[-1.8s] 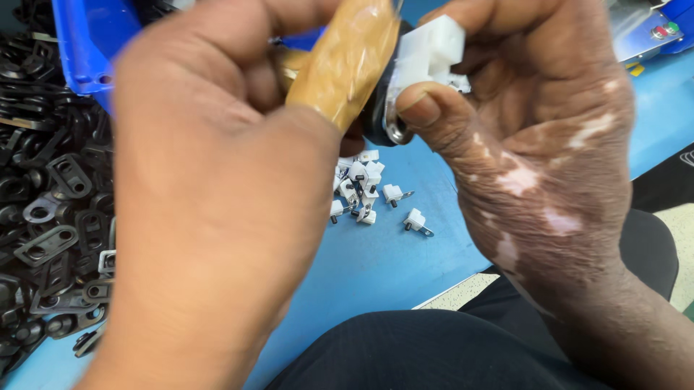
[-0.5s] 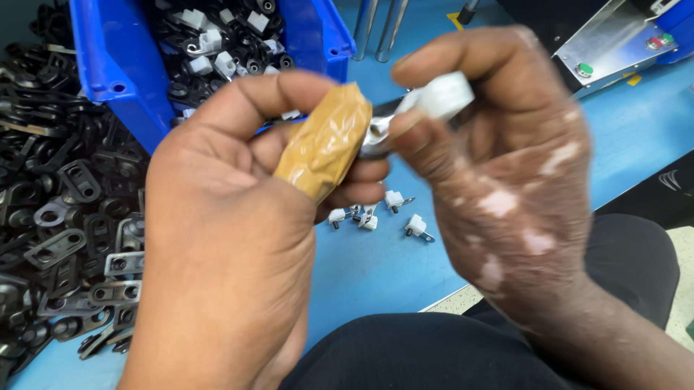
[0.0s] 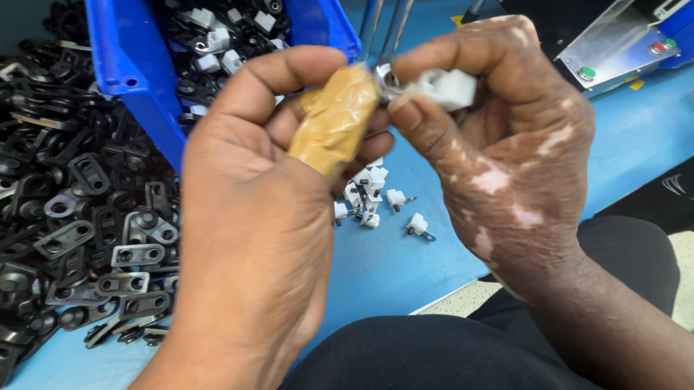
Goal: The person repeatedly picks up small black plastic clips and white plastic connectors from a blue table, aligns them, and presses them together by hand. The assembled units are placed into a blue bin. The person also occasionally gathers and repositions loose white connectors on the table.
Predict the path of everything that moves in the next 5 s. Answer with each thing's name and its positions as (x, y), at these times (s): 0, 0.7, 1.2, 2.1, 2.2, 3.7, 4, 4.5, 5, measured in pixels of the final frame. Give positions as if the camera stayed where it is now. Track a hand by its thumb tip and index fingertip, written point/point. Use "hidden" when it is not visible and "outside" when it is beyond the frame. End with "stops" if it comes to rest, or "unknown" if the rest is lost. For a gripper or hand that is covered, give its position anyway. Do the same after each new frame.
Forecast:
white plastic connector: (439, 89) (358, 131) (353, 161) (361, 240) (348, 175) hidden hidden hidden hidden
black plastic clip: (393, 82) (338, 117) (331, 167) (354, 238) (331, 177) hidden hidden hidden hidden
white plastic connector: (418, 225) (418, 225) (418, 225) (418, 225) (418, 225) (393, 145) (399, 127) (401, 125) (432, 126)
black plastic clip: hidden hidden hidden hidden hidden (353, 150) (401, 178) (372, 171) (397, 139)
left hand: (360, 112)/(333, 65) (314, 119)/(305, 99) (338, 94)/(321, 77) (283, 240)/(290, 218) (262, 233)/(249, 223) (319, 139)/(358, 158) (358, 172)/(360, 141) (354, 136)/(346, 105) (365, 152)/(353, 129)
right hand: (391, 110)/(410, 74) (360, 166)/(370, 110) (350, 196)/(374, 128) (354, 242)/(357, 218) (334, 205)/(343, 181) (408, 165)/(399, 126) (411, 146)/(404, 110) (400, 163)/(423, 100) (411, 158)/(461, 76)

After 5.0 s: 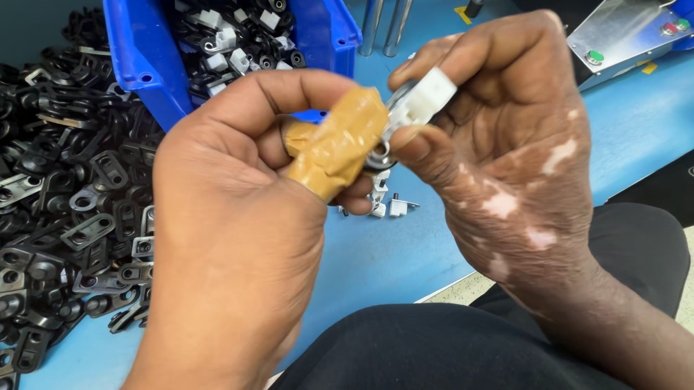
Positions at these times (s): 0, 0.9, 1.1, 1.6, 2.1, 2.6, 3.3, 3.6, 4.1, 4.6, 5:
white plastic connector: (421, 101) (394, 136) (390, 122) (357, 174) (366, 265) hidden hidden hidden hidden hidden hidden
black plastic clip: (390, 117) (365, 117) (352, 105) (353, 143) (354, 254) hidden hidden hidden hidden hidden hidden
white plastic connector: (399, 207) (399, 207) (399, 207) (399, 207) (399, 207) (399, 207) (355, 164) (339, 175) (329, 135) (339, 122) (375, 117)
black plastic clip: hidden hidden hidden hidden hidden (258, 198) (349, 180) (317, 159) (321, 132) (330, 129) (363, 122)
left hand: (361, 131)/(350, 112) (346, 134)/(330, 108) (327, 132)/(315, 88) (325, 154)/(319, 73) (268, 207)/(272, 196) (257, 206)/(247, 192) (317, 177)/(342, 173) (289, 164)/(324, 174) (319, 149)/(304, 105) (309, 129)/(292, 89) (321, 122)/(304, 93)
right hand: (401, 131)/(449, 55) (375, 152)/(388, 119) (348, 137)/(376, 94) (332, 228)/(381, 147) (361, 275)/(355, 233) (375, 211)/(384, 164) (368, 178)/(367, 137) (356, 179)/(346, 141) (344, 154)/(348, 98) (350, 135)/(380, 67) (377, 135)/(419, 91)

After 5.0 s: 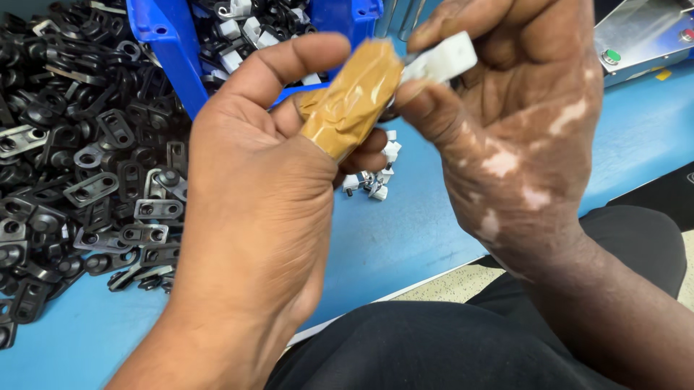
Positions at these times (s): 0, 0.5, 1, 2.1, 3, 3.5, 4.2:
white plastic connector: (439, 61) (434, 79) (385, 108) (362, 39) hidden hidden hidden
black plastic clip: (399, 87) (376, 80) (364, 89) (346, 42) hidden hidden hidden
white plastic connector: hidden hidden hidden hidden (348, 122) (357, 124) (378, 97)
black plastic clip: hidden hidden hidden hidden (318, 159) (330, 145) (357, 150)
left hand: (358, 82)/(338, 54) (337, 83)/(324, 32) (359, 82)/(337, 4) (271, 191)/(250, 177) (289, 147)/(314, 149) (306, 124)/(333, 120) (343, 79)/(354, 67)
right hand: (415, 100)/(462, 58) (383, 95)/(406, 70) (366, 137)/(403, 89) (365, 64)/outside (347, 141)/(356, 114) (370, 139)/(359, 104) (365, 133)/(398, 66)

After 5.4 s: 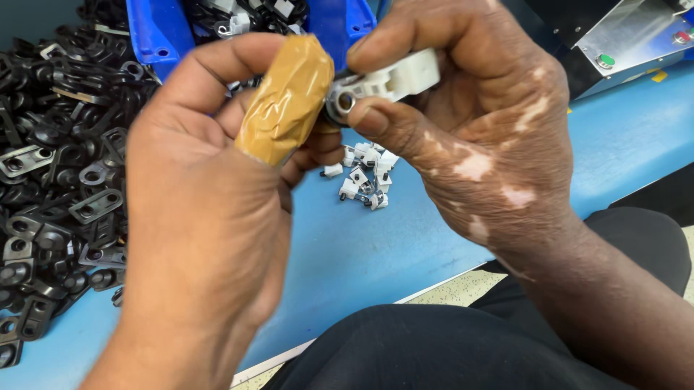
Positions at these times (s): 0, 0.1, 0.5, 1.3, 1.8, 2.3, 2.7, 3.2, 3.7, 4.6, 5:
white plastic connector: (397, 79) (386, 81) (417, 60) (352, 121) (363, 115) (371, 116) (309, 83) hidden hidden hidden hidden
black plastic clip: (340, 100) (334, 100) (351, 74) (328, 120) (351, 78) (370, 82) (322, 72) hidden hidden hidden hidden
white plastic connector: (349, 188) (349, 188) (349, 188) (349, 188) (349, 188) (349, 188) (349, 188) (349, 194) (361, 102) (361, 82) (395, 62)
black plastic clip: hidden hidden hidden hidden hidden hidden hidden hidden (339, 145) (348, 117) (352, 92)
left hand: (312, 66)/(292, 44) (311, 60)/(282, 33) (313, 31)/(300, 4) (333, 33)/outside (285, 93)/(306, 60) (327, 122)/(328, 86) (230, 183)/(219, 178) (265, 188)/(266, 162) (305, 135)/(331, 137) (319, 113)/(319, 94) (334, 28)/(333, 15)
right hand: (355, 120)/(372, 66) (365, 121)/(377, 83) (369, 107)/(396, 81) (328, 149)/(373, 93) (315, 184)/(397, 103) (328, 155)/(398, 92) (350, 126)/(369, 48) (350, 199)/(340, 187) (362, 121)/(370, 85) (348, 108)/(363, 39) (377, 111)/(420, 44)

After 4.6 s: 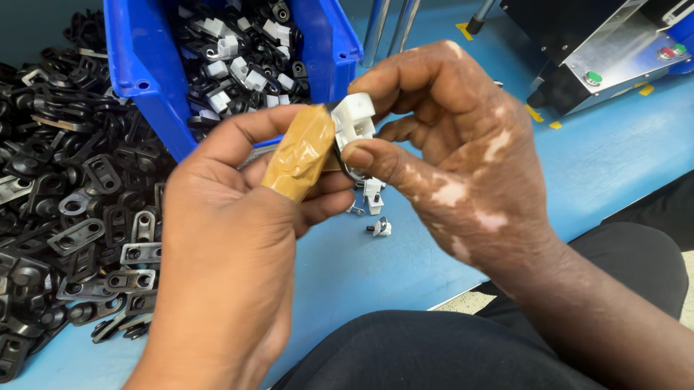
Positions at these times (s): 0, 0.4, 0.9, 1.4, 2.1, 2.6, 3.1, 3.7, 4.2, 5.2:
white plastic connector: (354, 119) hidden hidden hidden hidden (320, 248) (290, 252) hidden hidden hidden
black plastic clip: (342, 152) (344, 134) (364, 137) (348, 109) (311, 114) (330, 151) (293, 204) hidden hidden hidden
white plastic connector: hidden hidden hidden hidden hidden hidden hidden (320, 188) (354, 159) (404, 158)
black plastic clip: hidden hidden hidden hidden hidden hidden hidden (275, 210) (335, 179) (393, 225)
left hand: (312, 147)/(312, 125) (324, 74)/(323, 58) (336, 137)/(313, 94) (294, 126)/(281, 80) (279, 153)/(245, 95) (310, 169)/(290, 120) (256, 207)/(273, 177) (260, 247)/(257, 227) (314, 204)/(333, 176) (363, 184)/(376, 180)
right hand: (340, 147)/(355, 78) (370, 155)/(412, 84) (374, 167)/(427, 89) (368, 142)/(392, 131) (331, 162)/(349, 122) (320, 234)/(362, 157) (267, 249)/(287, 187) (326, 190)/(311, 178) (354, 172)/(345, 154) (402, 174)/(401, 157)

